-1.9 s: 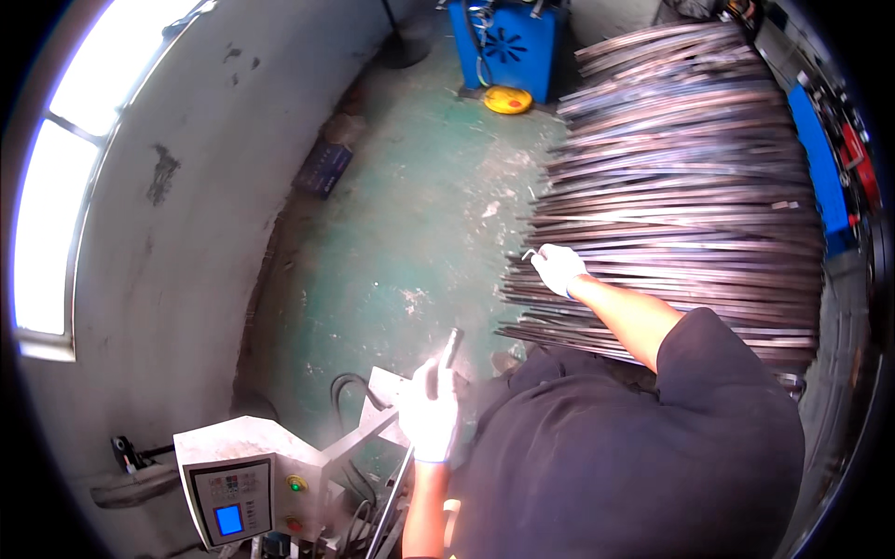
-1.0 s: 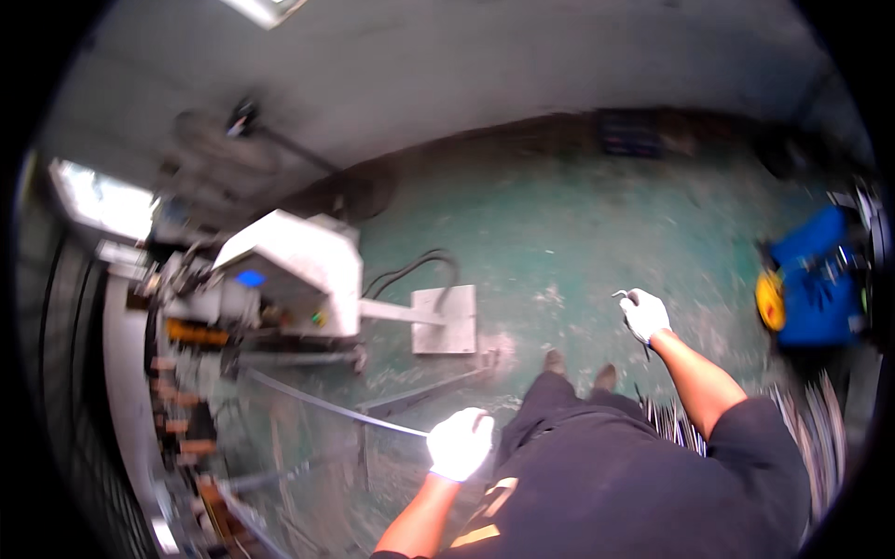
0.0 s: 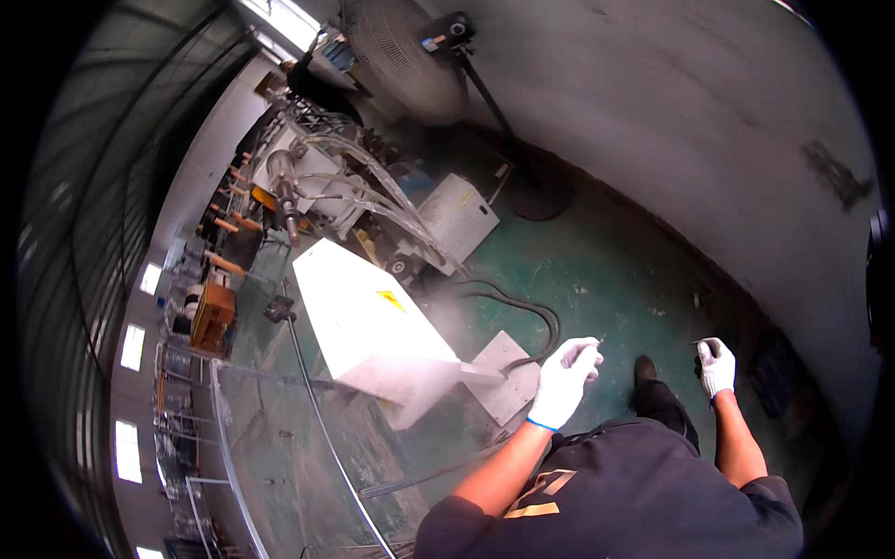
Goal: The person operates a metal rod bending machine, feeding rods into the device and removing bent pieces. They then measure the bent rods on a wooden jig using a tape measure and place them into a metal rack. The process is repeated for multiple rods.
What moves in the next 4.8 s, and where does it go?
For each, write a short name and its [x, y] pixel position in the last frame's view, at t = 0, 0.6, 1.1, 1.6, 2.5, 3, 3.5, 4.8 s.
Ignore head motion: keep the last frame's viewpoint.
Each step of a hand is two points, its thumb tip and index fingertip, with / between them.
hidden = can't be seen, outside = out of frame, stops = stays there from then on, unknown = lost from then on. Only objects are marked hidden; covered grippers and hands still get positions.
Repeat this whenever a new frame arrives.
hex key: [696, 342] [455, 179] [351, 190] [312, 199] [293, 211] hidden hidden [297, 209]
left hand: [588, 354]/[593, 346] [446, 212]/[447, 209] [271, 211]/[266, 215] [272, 249]/[282, 255] [286, 246]/[300, 242] [288, 248]/[305, 241] [290, 236]/[303, 231] [288, 236]/[304, 229]
right hand: [699, 343]/[697, 345] [462, 178]/[462, 177] [356, 185]/[357, 189] [316, 194]/[317, 199] [298, 207]/[297, 208] [299, 209]/[295, 210] [296, 209]/[294, 209] [309, 200]/[311, 199]

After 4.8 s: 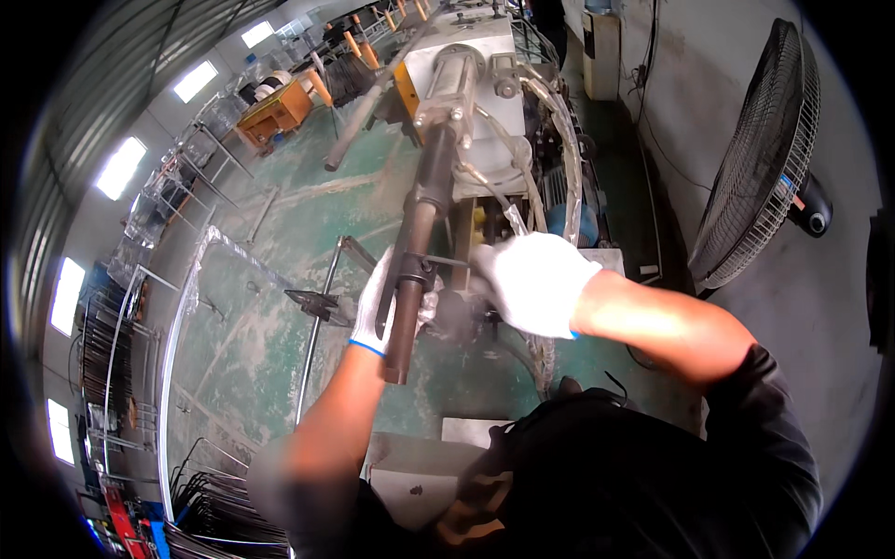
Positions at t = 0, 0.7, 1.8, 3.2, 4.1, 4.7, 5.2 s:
hex key: [450, 261] hidden hidden [474, 260] hidden hidden [444, 245]
right hand: [486, 275]/[490, 267] [450, 248]/[447, 240] [450, 241]/[447, 240] [519, 280]/[533, 273] [465, 244]/[449, 245] [462, 247]/[449, 247] [463, 232]/[475, 222]

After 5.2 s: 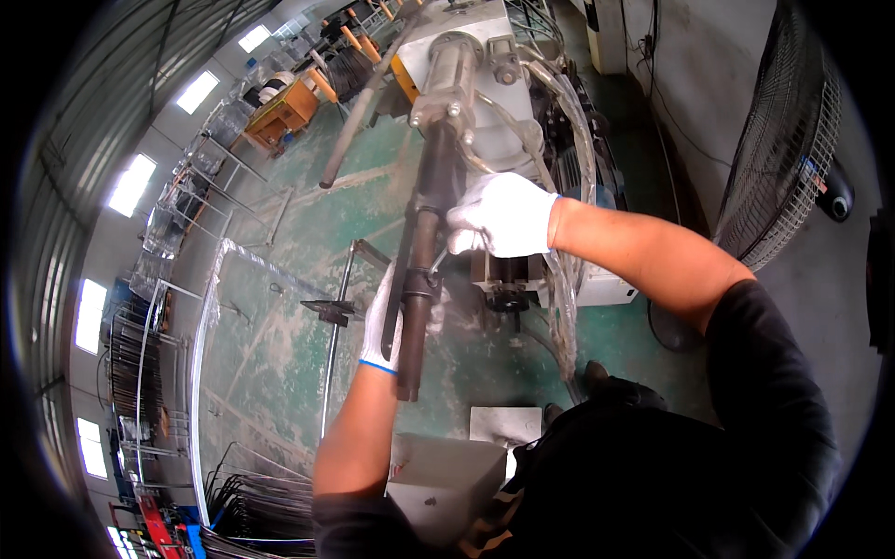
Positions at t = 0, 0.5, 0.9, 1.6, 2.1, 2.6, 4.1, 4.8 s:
long shiny metal rod: [327, 384] [327, 384] [327, 384] [327, 384] [327, 384] [327, 384] [370, 497] [364, 490]
hex key: [441, 257] [443, 257] [447, 262] [434, 427] outside outside outside outside
left hand: [392, 263]/[426, 273] [385, 252]/[426, 268] [389, 268]/[406, 280] outside outside outside outside/[319, 558] [324, 554]/[327, 548]
right hand: [459, 243]/[471, 231] [469, 249]/[485, 245] [473, 244]/[491, 240] [484, 423]/[455, 422] outside outside outside outside

